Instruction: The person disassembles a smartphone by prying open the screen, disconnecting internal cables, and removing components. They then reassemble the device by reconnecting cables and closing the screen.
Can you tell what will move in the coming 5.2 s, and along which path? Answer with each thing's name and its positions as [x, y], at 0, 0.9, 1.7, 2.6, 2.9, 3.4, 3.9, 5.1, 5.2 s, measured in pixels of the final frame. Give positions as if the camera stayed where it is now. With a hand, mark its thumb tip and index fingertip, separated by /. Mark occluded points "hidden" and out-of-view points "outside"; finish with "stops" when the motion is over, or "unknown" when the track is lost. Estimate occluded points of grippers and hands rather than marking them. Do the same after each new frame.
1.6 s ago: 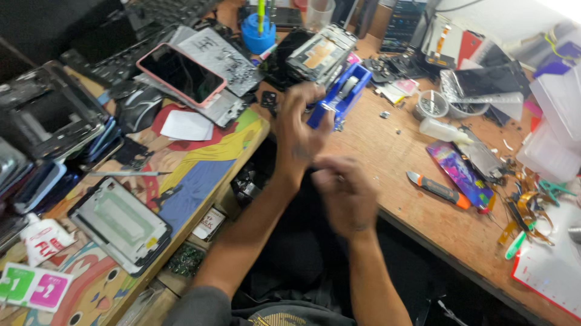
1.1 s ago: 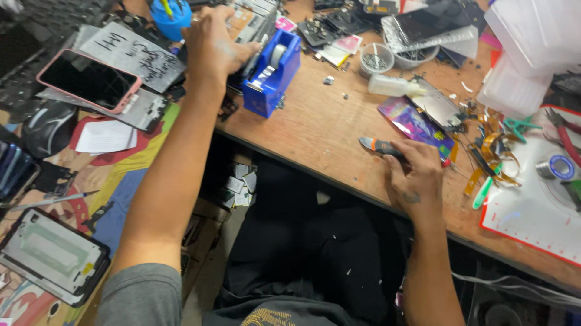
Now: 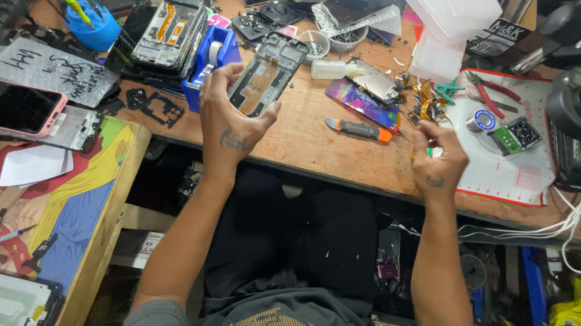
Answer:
opened smartphone with orange flex cables: [266, 77] [198, 89] [164, 105] [269, 111] [283, 116] [282, 114] [277, 113] [271, 99] [275, 106]
precision screwdriver with red cap: hidden hidden hidden hidden hidden [390, 124] [373, 106] [348, 121] [351, 118]
left hand: [278, 103]/[242, 68] [217, 121]/[176, 94] [185, 138]/[142, 110] [278, 134]/[251, 109] [290, 140]/[266, 112] [288, 145]/[269, 108] [286, 142]/[265, 107] [251, 96]/[250, 107] [253, 100]/[253, 110]
right hand: [415, 132]/[420, 124] [267, 180]/[293, 131] [235, 164]/[256, 122] [322, 210]/[319, 200] [398, 137]/[400, 129] [389, 129]/[394, 122] [388, 97]/[399, 87] [340, 123]/[351, 113] [342, 119]/[353, 110]

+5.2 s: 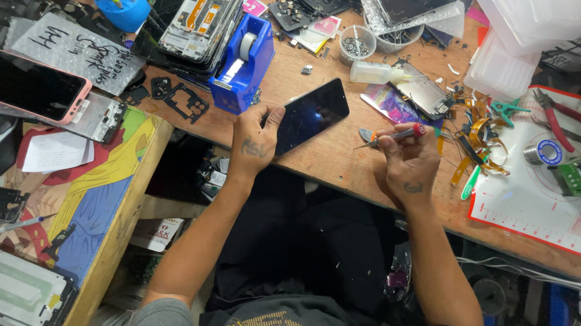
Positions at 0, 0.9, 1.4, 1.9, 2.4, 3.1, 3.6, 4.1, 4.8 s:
opened smartphone with orange flex cables: [309, 116] [316, 130] [322, 129] [338, 134] stops
precision screwdriver with red cap: [392, 138] [396, 125] [406, 121] [328, 145] [323, 146] [312, 152] [322, 151] [314, 155] [312, 154]
left hand: [284, 106]/[282, 115] [307, 168]/[287, 123] [309, 170]/[279, 119] [324, 183]/[301, 139] [322, 184]/[301, 145] [321, 183]/[307, 156] stops
right hand: [382, 137]/[397, 128] [389, 126]/[393, 118] [396, 118]/[417, 119] [324, 149]/[338, 121] [317, 148]/[333, 123] [311, 158]/[314, 130] [316, 154]/[327, 125] [314, 158]/[320, 134] [313, 158]/[316, 133]

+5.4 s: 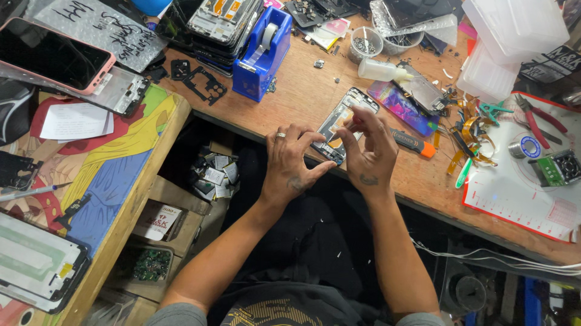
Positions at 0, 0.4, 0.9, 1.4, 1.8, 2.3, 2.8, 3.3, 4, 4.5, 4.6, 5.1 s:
precision screwdriver with red cap: [343, 129] [346, 130] [350, 133] [395, 137] [398, 141] [398, 146] [400, 150] [410, 151] [415, 151] [410, 147] [406, 150] [401, 148]
left hand: [334, 167]/[323, 139] [331, 160]/[324, 140] [327, 151]/[325, 144] [330, 144]/[326, 143] [332, 146]/[328, 145] [323, 148]/[326, 140] [318, 150]/[329, 140] [374, 34]/[371, 24] [374, 30]/[372, 30] [344, 105]/[343, 100] [337, 134]/[337, 124] [332, 163]/[330, 144]
right hand: [337, 130]/[355, 104] [340, 133]/[354, 108] [345, 139]/[366, 111] [389, 139]/[423, 114] [393, 145]/[425, 120] [391, 149]/[422, 125] [394, 150]/[426, 130] [404, 151]/[436, 133] [409, 151]/[441, 133] [408, 148]/[435, 138] [407, 149]/[426, 143] [392, 157]/[402, 149]

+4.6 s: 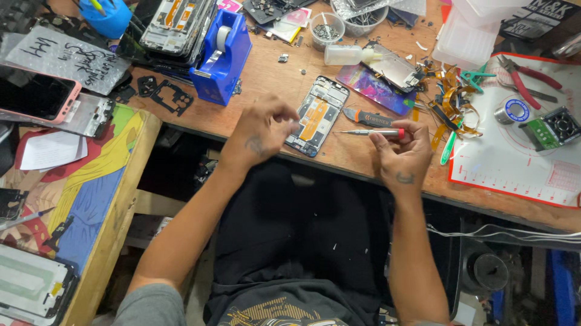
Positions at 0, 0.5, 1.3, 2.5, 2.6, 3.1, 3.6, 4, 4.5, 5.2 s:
opened smartphone with orange flex cables: [316, 116] [314, 117] [303, 114] [295, 114] stops
precision screwdriver with red cap: [372, 132] [356, 133] [341, 133] stops
small black phone cover bracket: hidden hidden hidden hidden hidden [316, 136] [317, 131] [323, 122] [360, 111] [240, 85]
left hand: [296, 126]/[295, 116] [296, 156]/[291, 137] [294, 159]/[288, 141] [293, 159]/[288, 141] [293, 158]/[288, 140] [293, 157]/[287, 139] [293, 155]/[287, 141] [297, 155]/[289, 139] [297, 157]/[290, 141] [293, 158]/[287, 150]
right hand: [375, 131]/[394, 123] [356, 142]/[364, 133] [312, 150]/[308, 129] [310, 157]/[303, 146] [308, 158]/[302, 145] [316, 140]/[316, 130] [330, 138]/[330, 132] [338, 124]/[340, 120] [372, 114]/[376, 112] [250, 116]/[239, 110]

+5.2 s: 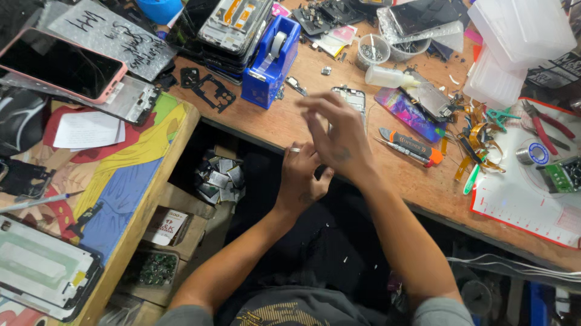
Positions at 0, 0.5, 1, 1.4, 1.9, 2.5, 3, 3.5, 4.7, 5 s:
left hand: [334, 164]/[329, 156] [337, 158]/[332, 145] [337, 158]/[336, 144] [330, 164]/[332, 142] [331, 163]/[333, 147] stops

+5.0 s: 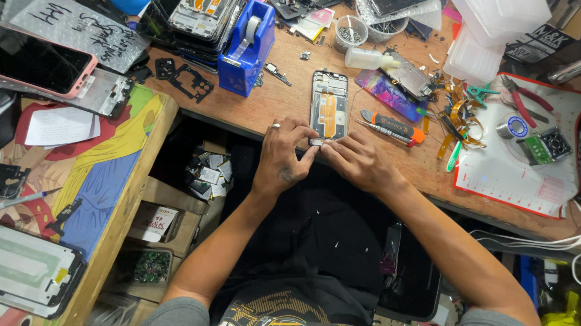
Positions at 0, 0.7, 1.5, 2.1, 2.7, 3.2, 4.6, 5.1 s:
opened smartphone with orange flex cables: [329, 109] [329, 109] [329, 109] [321, 117] stops
orange and black pry knife: [394, 126] [386, 120] [415, 114] [410, 138] [391, 128] [384, 126] [395, 106] [397, 107]
left hand: [317, 149]/[314, 137] [320, 148]/[313, 136] [323, 148]/[317, 136] [345, 156]/[331, 145] [346, 156]/[337, 142] stops
right hand: [329, 159]/[325, 145] [382, 127]/[381, 121] [416, 123]/[425, 113] [389, 141]/[395, 138] [367, 128]/[373, 128] [365, 127]/[371, 125] [370, 117]/[370, 127] [373, 117]/[372, 127]

